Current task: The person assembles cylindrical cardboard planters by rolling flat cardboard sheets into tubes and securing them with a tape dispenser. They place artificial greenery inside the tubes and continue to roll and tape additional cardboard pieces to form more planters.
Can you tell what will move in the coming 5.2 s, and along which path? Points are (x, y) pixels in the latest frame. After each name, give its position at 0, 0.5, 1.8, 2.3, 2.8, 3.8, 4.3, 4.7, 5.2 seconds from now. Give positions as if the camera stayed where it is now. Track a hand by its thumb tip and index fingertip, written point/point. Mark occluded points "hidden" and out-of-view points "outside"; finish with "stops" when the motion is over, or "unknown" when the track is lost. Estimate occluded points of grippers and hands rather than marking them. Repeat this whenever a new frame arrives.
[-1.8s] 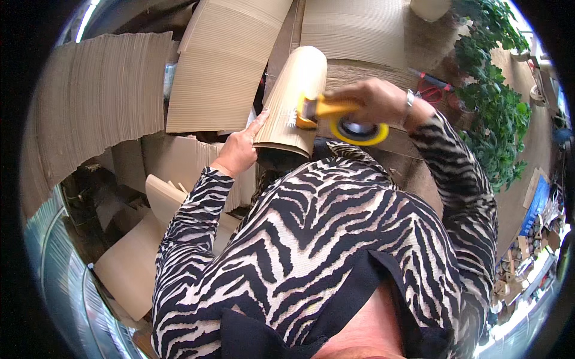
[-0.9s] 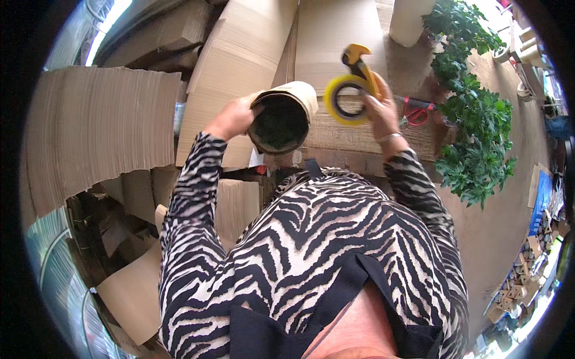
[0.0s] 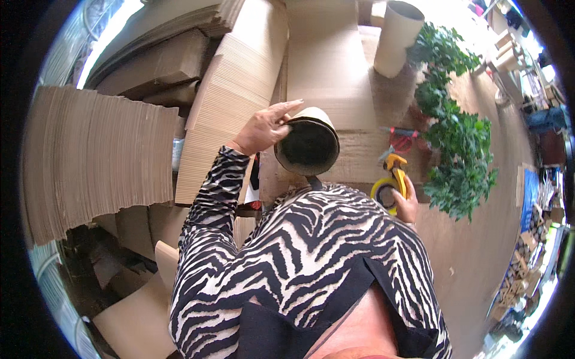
cardboard tube with plant inside: (307, 139) (350, 151) (340, 117) (359, 126) (346, 122) (275, 94) (282, 61) (298, 48) (402, 29)
yellow tape dispenser: (389, 187) (388, 160) (381, 172) (373, 167) (386, 189) (394, 177) (360, 167) stops
left hand: (288, 129)/(300, 105) (314, 152)/(325, 143) (296, 169)/(296, 167) (292, 172)/(295, 146) (302, 168)/(312, 153) (287, 90)/(294, 84) (268, 47)/(292, 50) (281, 76)/(292, 71) (302, 134)/(304, 130)
right hand: (393, 192)/(404, 176) (394, 171)/(404, 143) (393, 180)/(381, 153) (382, 170)/(370, 145) (395, 197)/(381, 172) (396, 178)/(394, 160) (331, 105)/(331, 72) (324, 87)/(327, 79) (387, 45)/(389, 43)

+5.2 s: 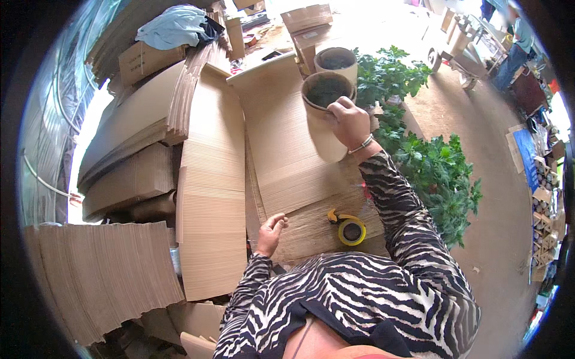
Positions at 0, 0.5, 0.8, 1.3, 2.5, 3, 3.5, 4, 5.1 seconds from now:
cardboard tube with plant inside: (327, 112) (359, 96) (340, 107) (340, 104) (344, 109) stops
yellow tape dispenser: (349, 228) (349, 228) (349, 228) (349, 228) (384, 228) (378, 233) stops
corrugated cardboard sheet: (283, 139) (283, 139) (283, 139) (283, 139) (294, 149) (291, 172) (298, 172) (297, 166) (296, 175)
leafy plant in wrapped pot: (391, 79) (391, 79) (391, 79) (391, 79) (391, 79) (391, 79) (391, 79) (378, 85) (385, 89)
left hand: (282, 221)/(284, 215) (302, 234)/(302, 228) (302, 249)/(299, 243) (306, 263)/(302, 257) (270, 199)/(276, 202) (275, 265)/(281, 268) (291, 210)/(282, 205) (297, 216)/(284, 204) (298, 219)/(284, 208)
right hand: (329, 113)/(331, 111) (347, 128)/(351, 111) (338, 148)/(336, 149) (342, 144)/(339, 146) (391, 235)/(397, 224) (345, 229)/(344, 218) (365, 132)/(364, 125) (362, 123)/(366, 122) (367, 112)/(375, 112)

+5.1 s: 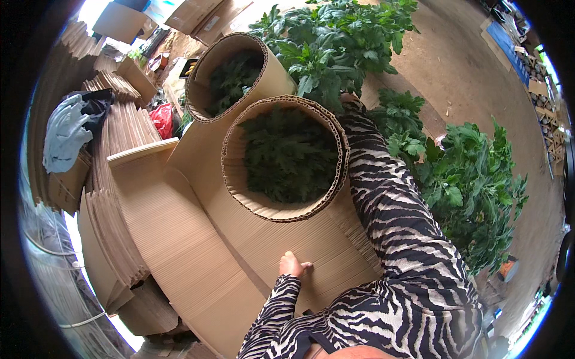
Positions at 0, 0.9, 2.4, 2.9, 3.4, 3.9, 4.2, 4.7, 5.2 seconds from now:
corrugated cardboard sheet: (283, 242) (267, 212) (283, 233) (309, 239) (320, 250) (320, 248) (315, 263) (324, 281) (322, 295)
leafy plant in wrapped pot: (341, 49) (351, 34) (346, 265) (326, 277) (325, 285) (328, 283) (327, 285) (329, 287) (325, 302)
left hand: (311, 264)/(290, 258) (312, 260)/(292, 253) (335, 290)/(337, 286) (360, 288)/(362, 283) (357, 273)/(358, 269) (359, 262)/(357, 257) (360, 270)/(359, 264) (362, 272)/(362, 268) (354, 278)/(352, 272)
right hand: (331, 92)/(340, 84) (341, 76)/(353, 69) (372, 251)/(365, 240) (371, 271)/(350, 242) (361, 270)/(340, 247) (366, 265)/(341, 248) (367, 269)/(342, 251) (367, 265)/(343, 246) (354, 276)/(333, 253)

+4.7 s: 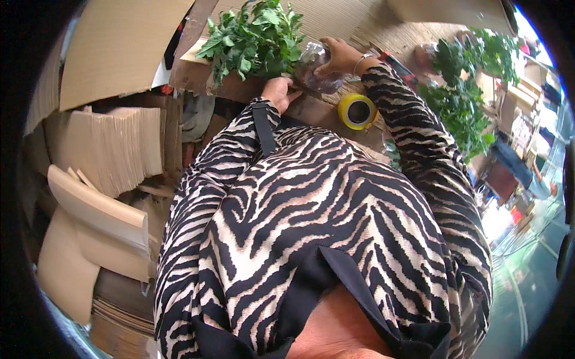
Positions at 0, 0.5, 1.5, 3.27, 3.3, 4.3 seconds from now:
corrugated cardboard sheet: (319, 18) (328, 13) outside stops
leafy plant in wrapped pot: (268, 47) (264, 39) (258, 53) (252, 19) (249, 17) (231, 63)
left hand: (291, 80)/(296, 77) (287, 72)/(290, 68) (276, 35)/(265, 31) outside outside (197, 30)/(195, 20)
right hand: (319, 73)/(322, 40) (305, 63)/(315, 31) (288, 78)/(286, 58) (303, 56)/(299, 23) (304, 56)/(301, 22) (285, 97)/(279, 80)

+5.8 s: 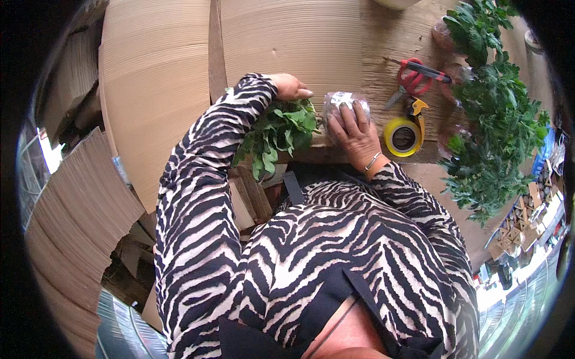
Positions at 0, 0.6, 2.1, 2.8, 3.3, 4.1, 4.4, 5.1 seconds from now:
corrugated cardboard sheet: (292, 49) (322, 39) (329, 36) (332, 40) (319, 52) (326, 42) stops
leafy plant in wrapped pot: (295, 130) (282, 70) (289, 74) (289, 83) (275, 62) (268, 54) stops
left hand: (312, 95)/(307, 92) (329, 90)/(331, 76) (323, 106)/(327, 96) (320, 114)/(322, 110) (319, 90)/(321, 77) (314, 81)/(314, 71) (313, 81)/(313, 69) (313, 81)/(318, 69)
right hand: (343, 134)/(329, 118) (358, 106)/(335, 64) (334, 89)/(329, 67) (328, 100)/(331, 94) (338, 73)/(338, 75) (358, 108)/(342, 64) (359, 107)/(342, 67) (359, 105)/(342, 70)

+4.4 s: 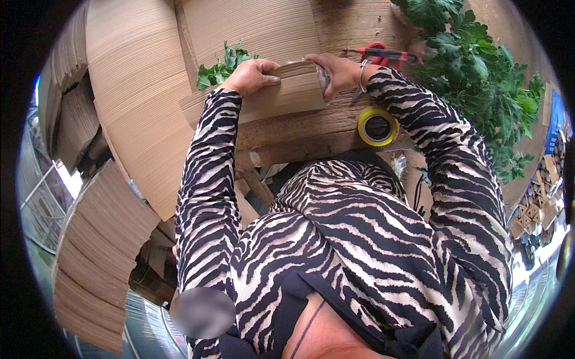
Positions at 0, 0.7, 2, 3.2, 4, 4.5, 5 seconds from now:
corrugated cardboard sheet: (256, 54) (256, 53) (244, 30) (248, 36) (258, 32) stops
leafy plant in wrapped pot: (226, 66) (227, 68) (311, 66) (224, 66) (233, 63) stops
left hand: (276, 82)/(276, 68) (277, 82)/(280, 68) (267, 57)/(267, 56) (274, 77)/(273, 67) (276, 87)/(283, 76) (279, 85)/(282, 78) (279, 83)/(282, 76)
right hand: (327, 100)/(305, 60) (329, 96)/(306, 62) (318, 96)/(316, 89) (315, 73)/(311, 83) (324, 76)/(316, 90) (319, 74)/(318, 88) (316, 74)/(321, 59)

